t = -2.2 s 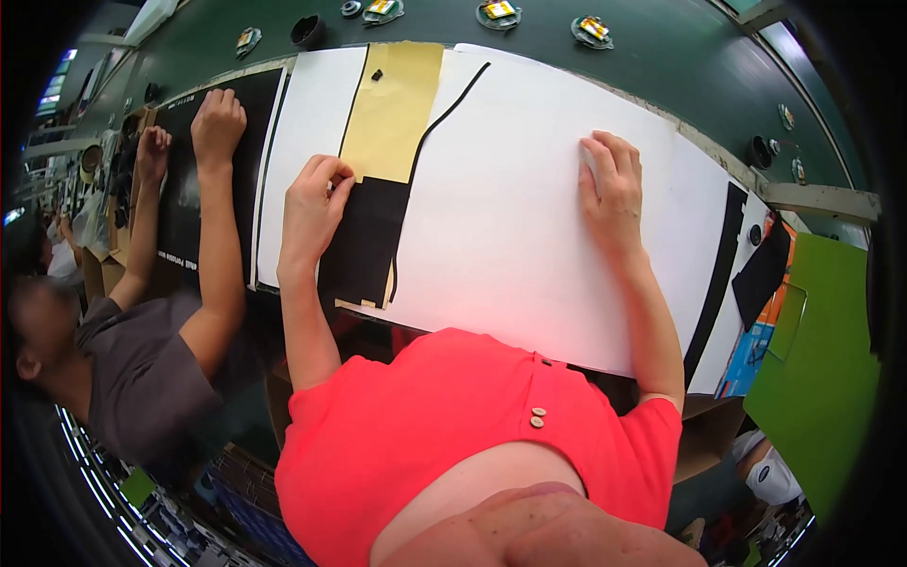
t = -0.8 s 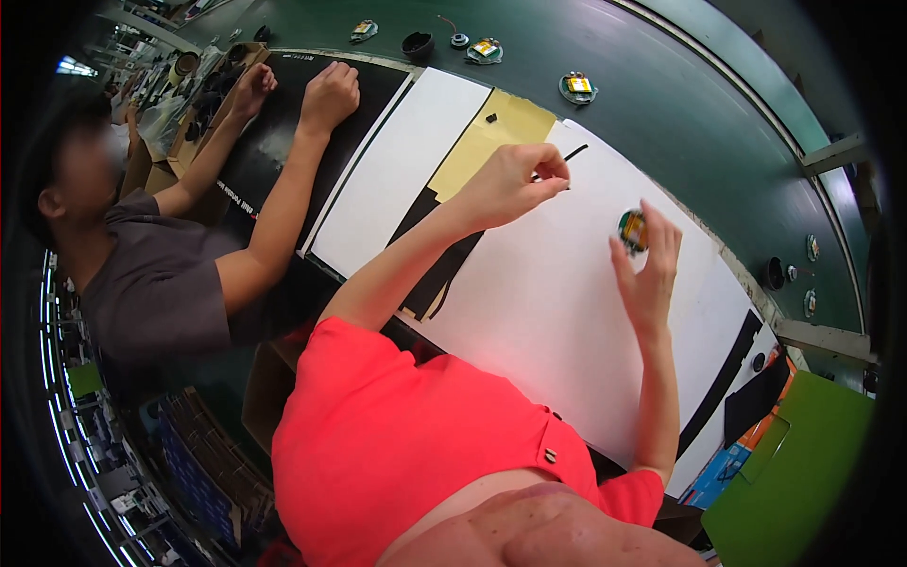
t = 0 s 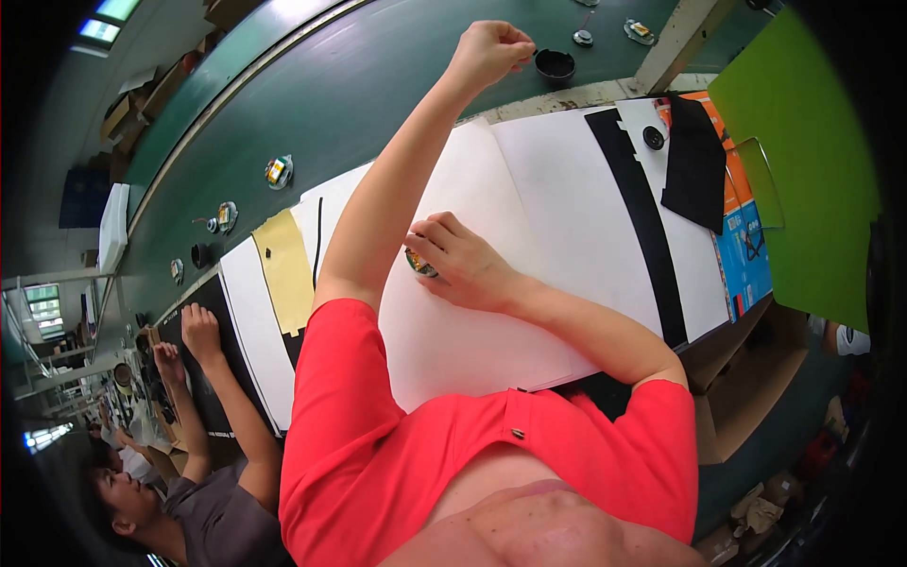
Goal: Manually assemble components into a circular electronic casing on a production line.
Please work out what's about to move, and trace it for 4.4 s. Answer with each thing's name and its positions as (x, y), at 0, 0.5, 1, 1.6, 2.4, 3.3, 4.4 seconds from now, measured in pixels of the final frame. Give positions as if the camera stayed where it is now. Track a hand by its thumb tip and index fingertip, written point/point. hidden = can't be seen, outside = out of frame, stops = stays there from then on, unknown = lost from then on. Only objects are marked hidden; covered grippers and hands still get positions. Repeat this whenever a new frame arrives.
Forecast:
round clear casing with circuit board and yellow battery: (421, 259) hidden hidden hidden (411, 258) (401, 247) (407, 245)
left hand: (531, 47)/(529, 49) (558, 30)/(555, 30) (551, 33)/(548, 32) (539, 33)/(535, 32) (508, 29)/(502, 18) (385, 260)/(392, 240) (411, 265)/(395, 237)
right hand: (430, 278)/(408, 243) (414, 282)/(409, 259) (417, 276)/(411, 255) (417, 276)/(413, 254) (426, 268)/(412, 225) (426, 249)/(431, 237) (425, 243)/(425, 232)

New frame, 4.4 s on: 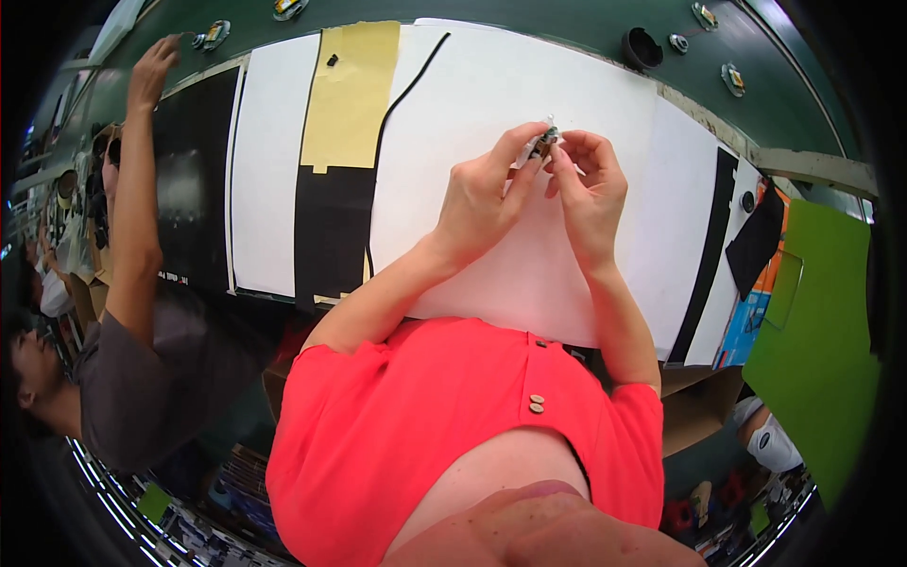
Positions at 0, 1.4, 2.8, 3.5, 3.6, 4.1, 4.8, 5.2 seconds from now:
round clear casing with circuit board and yellow battery: (544, 143) (544, 153) (551, 156) (554, 162) (554, 164) (557, 161) (559, 177) (552, 192)
left hand: (538, 166)/(547, 129) (532, 161)/(549, 134) (537, 175)/(548, 135) (537, 180)/(547, 141) (537, 185)/(550, 146) (538, 175)/(554, 139) (536, 189)/(561, 146) (542, 188)/(565, 159)
right hand: (560, 153)/(563, 142) (561, 169)/(554, 168) (562, 171)/(552, 181) (561, 176)/(552, 187) (562, 177)/(554, 189) (565, 171)/(559, 175) (548, 176)/(562, 156) (556, 174)/(557, 165)

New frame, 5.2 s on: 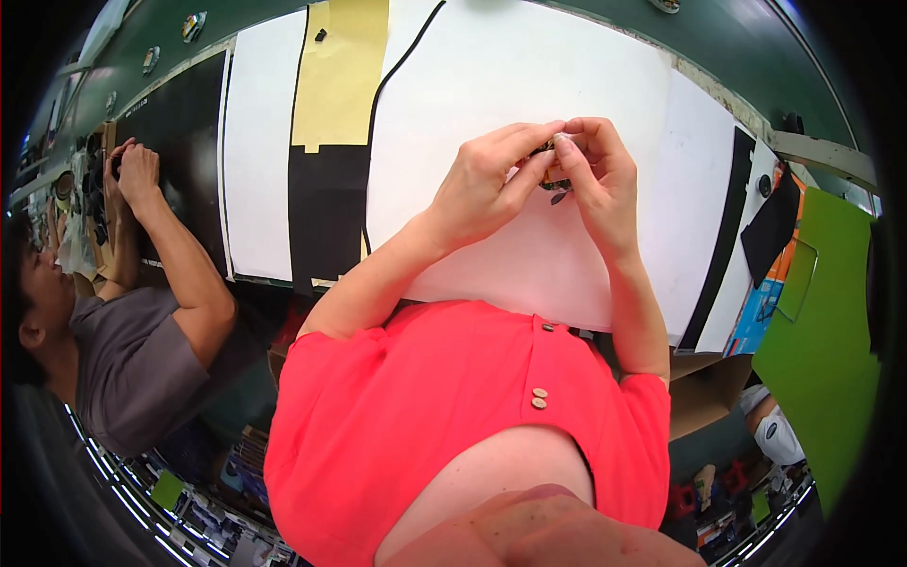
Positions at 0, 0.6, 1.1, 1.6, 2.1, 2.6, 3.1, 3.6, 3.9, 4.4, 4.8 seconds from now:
round clear casing with circuit board and yellow battery: (556, 163) (553, 169) (549, 169) (549, 169) (550, 173) (552, 168) (628, 47) outside stops
round clear casing with circuit board and yellow battery: (666, 4) (666, 4) (666, 4) (666, 4) (666, 4) (666, 4) (666, 4) outside outside (534, 122) (532, 122)
left hand: (544, 158)/(568, 126) (552, 163)/(566, 135) (539, 146)/(557, 136) (542, 155)/(559, 139) (543, 162)/(559, 140) (538, 157)/(557, 138) (521, 124)/(530, 89) (510, 127)/(526, 112) (496, 92)/(504, 67) (516, 106)/(545, 91) (521, 114)/(543, 92)
right hand: (559, 143)/(560, 134) (566, 137)/(565, 134) (560, 142)/(563, 127) (568, 152)/(561, 130) (569, 150)/(553, 132) (566, 152)/(551, 132) (627, 45)/(628, 26) outside outside (544, 121)/(543, 104) (552, 119)/(561, 113)

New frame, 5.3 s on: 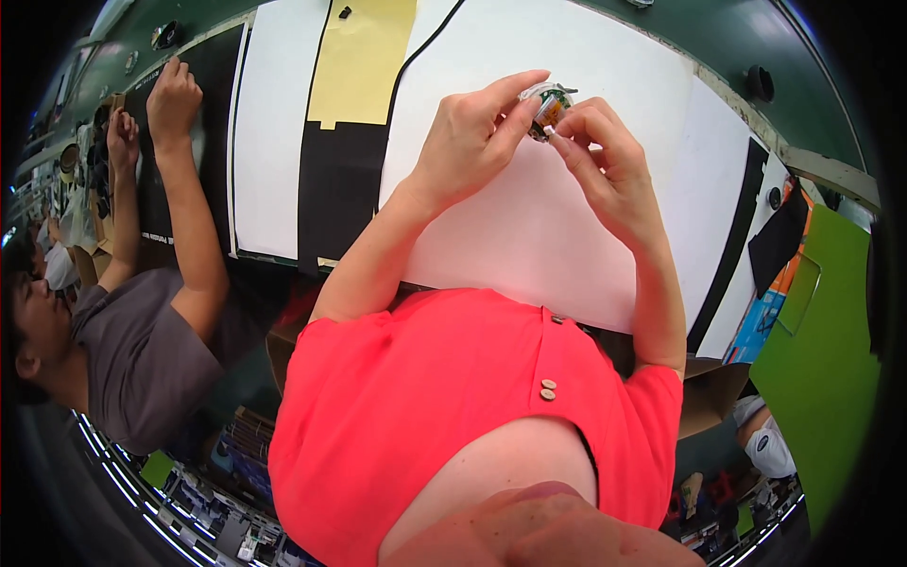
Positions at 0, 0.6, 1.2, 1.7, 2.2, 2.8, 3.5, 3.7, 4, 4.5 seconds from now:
round clear casing with circuit board and yellow battery: (548, 112) (545, 144) (550, 138) (556, 124) (557, 129) (564, 130) (568, 129) (574, 122) (575, 131) (567, 140)
left hand: (532, 104)/(544, 78) (539, 118)/(557, 102) (541, 111)/(553, 117) (546, 103)/(576, 94) (546, 100)/(580, 105) (551, 105)/(589, 110) (548, 103)/(561, 99) (557, 138)/(562, 85) (561, 135)/(576, 101) (551, 129)/(565, 109)
right hand: (560, 136)/(565, 131) (551, 162)/(556, 157) (560, 148)/(564, 153) (559, 146)/(564, 148) (558, 146)/(560, 149) (559, 144)/(560, 149) (578, 121)/(580, 113) (589, 118)/(589, 105) (568, 121)/(573, 101) (578, 123)/(568, 112)

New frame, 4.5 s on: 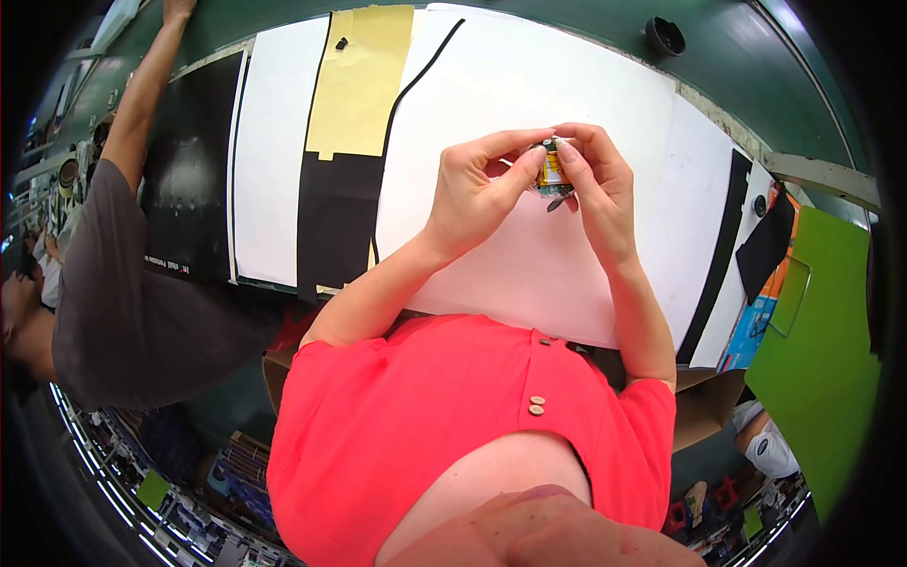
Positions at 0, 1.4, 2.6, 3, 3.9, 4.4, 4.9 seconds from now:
round clear casing with circuit board and yellow battery: (554, 167) (547, 178) (681, 37) (702, 45) (702, 45) (702, 45) hidden
round clear casing with circuit board and yellow battery: hidden hidden outside (518, 12) (582, 166) stops
left hand: (539, 155)/(552, 135) (533, 161)/(550, 151) outside (518, 44)/outside (579, 198)/(609, 131) (574, 194)/(593, 125) (574, 143)/(598, 150)
right hand: (564, 148)/(555, 138) (557, 160)/(543, 144) (691, 62)/(700, 44) (638, 118)/(644, 94) (590, 170)/(598, 165) (595, 175)/(591, 172) (596, 186)/(591, 190)

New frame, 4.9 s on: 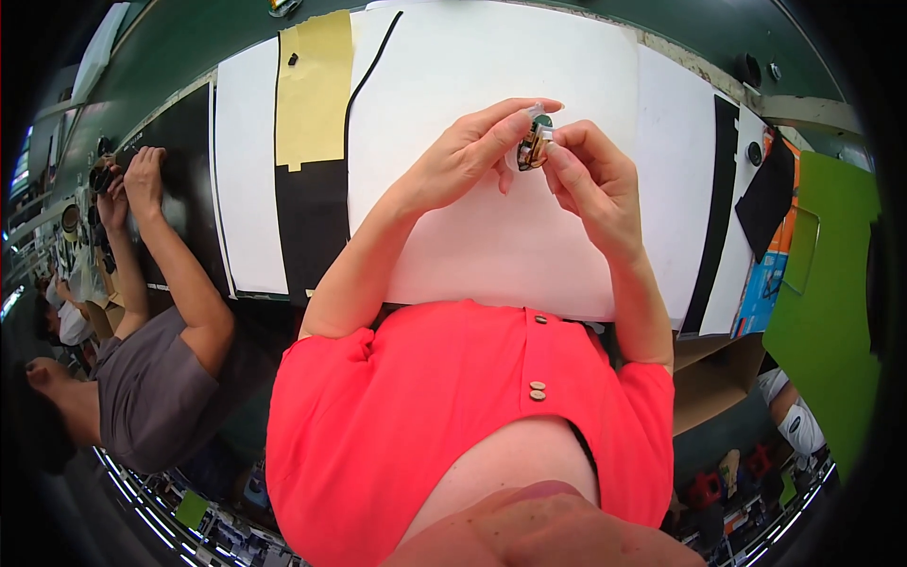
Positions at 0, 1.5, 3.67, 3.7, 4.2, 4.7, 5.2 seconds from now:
round clear casing with circuit board and yellow battery: (533, 139) (528, 146) (526, 149) (526, 149) (530, 150) (542, 165) (558, 156)
left hand: (522, 114)/(557, 117) (522, 111)/(551, 143) (512, 113)/(554, 138) (513, 114)/(556, 137) (519, 112)/(558, 135) (532, 122)/(546, 112) (542, 153)/(546, 131)
right hand: (553, 155)/(549, 159) (543, 153)/(531, 164) (538, 155)/(525, 172) (537, 155)/(526, 173) (540, 155)/(533, 170) (554, 150)/(549, 130) (557, 143)/(558, 125)

